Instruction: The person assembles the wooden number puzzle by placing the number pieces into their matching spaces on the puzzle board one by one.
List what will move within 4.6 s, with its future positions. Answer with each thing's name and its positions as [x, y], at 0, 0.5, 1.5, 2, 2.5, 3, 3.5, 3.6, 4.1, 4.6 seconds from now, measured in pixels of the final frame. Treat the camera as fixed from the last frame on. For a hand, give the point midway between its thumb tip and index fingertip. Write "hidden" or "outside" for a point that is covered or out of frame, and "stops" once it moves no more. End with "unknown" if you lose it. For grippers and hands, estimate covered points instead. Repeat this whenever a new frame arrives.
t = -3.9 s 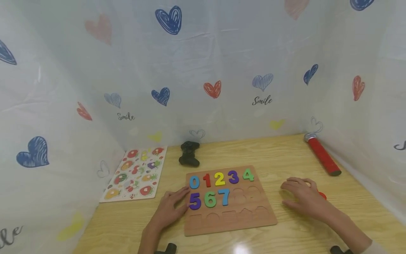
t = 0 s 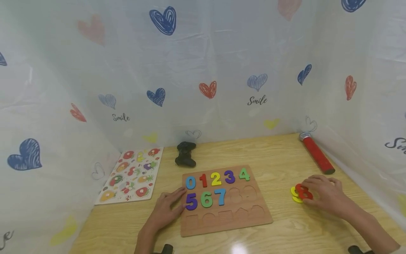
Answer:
red number 8 puzzle piece: [304, 192] [299, 192] [291, 192] [286, 192] [282, 193] [278, 193] [275, 193] [274, 193] [270, 193] [267, 193]
right hand: [302, 198] [297, 198] [289, 198] [285, 197] [281, 197] [277, 198] [274, 198] [273, 198] [269, 198] [267, 198]

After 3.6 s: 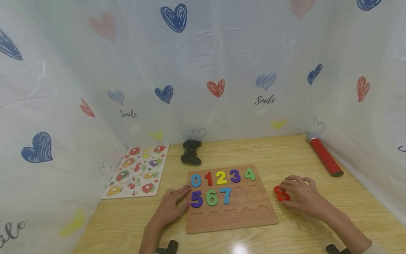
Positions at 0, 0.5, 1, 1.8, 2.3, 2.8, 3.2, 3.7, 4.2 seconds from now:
red number 8 puzzle piece: [282, 193] [278, 194] [275, 194] [271, 195] [269, 195] [266, 195] [263, 194] [258, 195] [251, 195]
right hand: [280, 199] [275, 198] [273, 199] [268, 199] [266, 200] [264, 199] [261, 199] [255, 200] [249, 199]

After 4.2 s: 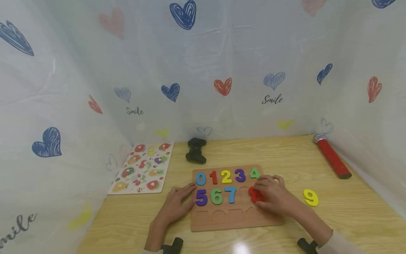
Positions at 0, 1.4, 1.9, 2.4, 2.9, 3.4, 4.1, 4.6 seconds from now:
red number 8 puzzle piece: [256, 195] [247, 194] stops
right hand: [254, 199] [247, 198] [265, 198] [276, 198] [285, 199] [293, 199] [302, 199] [308, 201]

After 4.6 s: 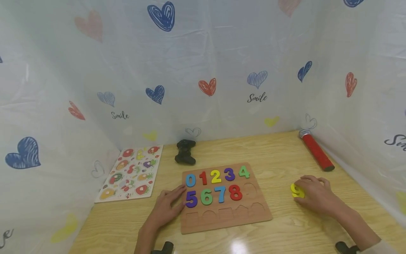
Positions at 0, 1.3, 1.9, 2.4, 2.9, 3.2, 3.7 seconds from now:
yellow number 9 puzzle piece: [298, 190] [277, 189] [270, 189] [264, 189] [260, 189] [256, 188] [251, 188]
right hand: [294, 196] [274, 194] [268, 194] [262, 195] [258, 195] [254, 195] [249, 195]

